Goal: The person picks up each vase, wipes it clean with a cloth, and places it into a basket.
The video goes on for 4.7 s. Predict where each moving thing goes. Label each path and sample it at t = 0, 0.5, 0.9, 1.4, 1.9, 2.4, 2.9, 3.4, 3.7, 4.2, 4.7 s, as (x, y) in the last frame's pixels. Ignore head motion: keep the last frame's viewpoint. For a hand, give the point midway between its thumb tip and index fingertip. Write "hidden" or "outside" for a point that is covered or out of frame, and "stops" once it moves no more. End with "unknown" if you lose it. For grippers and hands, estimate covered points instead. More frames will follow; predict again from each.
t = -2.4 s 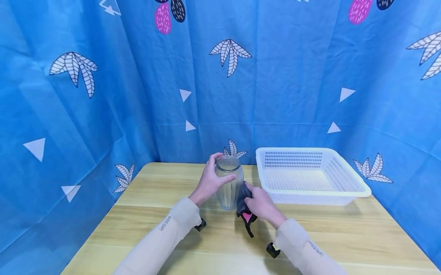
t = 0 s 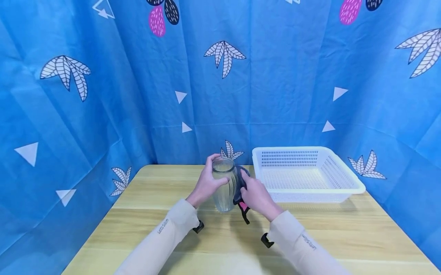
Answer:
dark gray and pink cloth: (240, 190) (241, 205) (243, 195) (242, 179) (241, 200) (245, 204) (244, 177) (243, 194) (243, 208) (244, 199) (242, 175)
right hand: (238, 179) (237, 192) (240, 180) (239, 169) (239, 187) (239, 189) (241, 169) (241, 182) (239, 194) (241, 184) (240, 165)

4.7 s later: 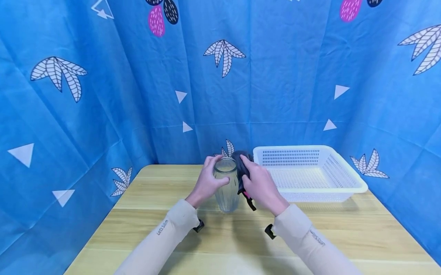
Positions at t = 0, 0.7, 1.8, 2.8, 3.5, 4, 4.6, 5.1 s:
dark gray and pink cloth: (243, 175) (242, 207) (241, 179) (244, 197) (245, 188) (243, 205) (243, 189) (241, 184)
right hand: (240, 165) (238, 194) (239, 168) (241, 182) (243, 174) (240, 192) (242, 174) (240, 171)

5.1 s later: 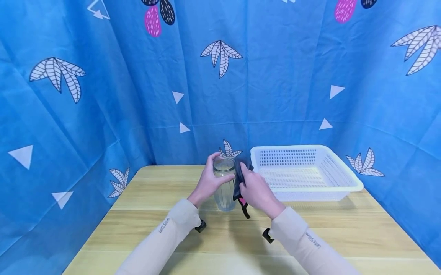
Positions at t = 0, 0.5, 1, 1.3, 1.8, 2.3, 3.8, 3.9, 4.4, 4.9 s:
dark gray and pink cloth: (240, 185) (239, 203) (241, 205) (242, 192) (240, 189) (239, 208) (239, 207) (239, 207) (240, 192) (238, 185)
right hand: (238, 172) (237, 191) (238, 191) (240, 179) (239, 177) (236, 195) (235, 196) (235, 195) (239, 179) (236, 174)

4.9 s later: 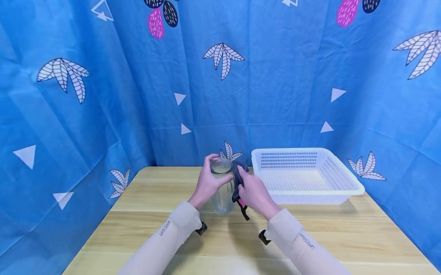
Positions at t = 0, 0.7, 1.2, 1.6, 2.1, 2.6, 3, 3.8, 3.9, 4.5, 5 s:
dark gray and pink cloth: (238, 186) (240, 206) (241, 179) (240, 191) (240, 206) (240, 189) (239, 178) (239, 206) (240, 202) (239, 181) (239, 200)
right hand: (236, 175) (236, 192) (237, 169) (237, 180) (238, 193) (238, 175) (236, 167) (237, 193) (237, 190) (236, 171) (236, 186)

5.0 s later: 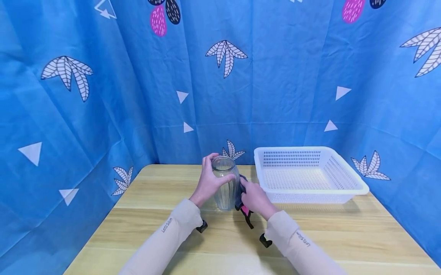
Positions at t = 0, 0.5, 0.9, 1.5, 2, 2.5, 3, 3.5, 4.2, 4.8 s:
dark gray and pink cloth: (241, 199) (243, 202) (243, 183) (241, 189) (243, 203) (244, 182) (241, 190) (241, 203) (254, 197) (254, 197)
right hand: (238, 185) (239, 189) (241, 171) (239, 179) (239, 190) (242, 171) (240, 178) (239, 189) (254, 180) (309, 163)

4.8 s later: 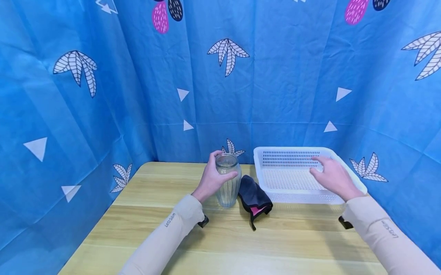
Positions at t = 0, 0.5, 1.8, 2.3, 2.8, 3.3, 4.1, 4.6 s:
clear ribbed glass vase: (227, 181) (228, 180) (229, 179) (233, 165) (255, 147) (282, 146) (302, 163) (299, 173)
left hand: (227, 162) (226, 161) (225, 166) (235, 151) (263, 132) (293, 133) (311, 158) (307, 172)
right hand: (309, 163) (338, 168) (343, 171) stops

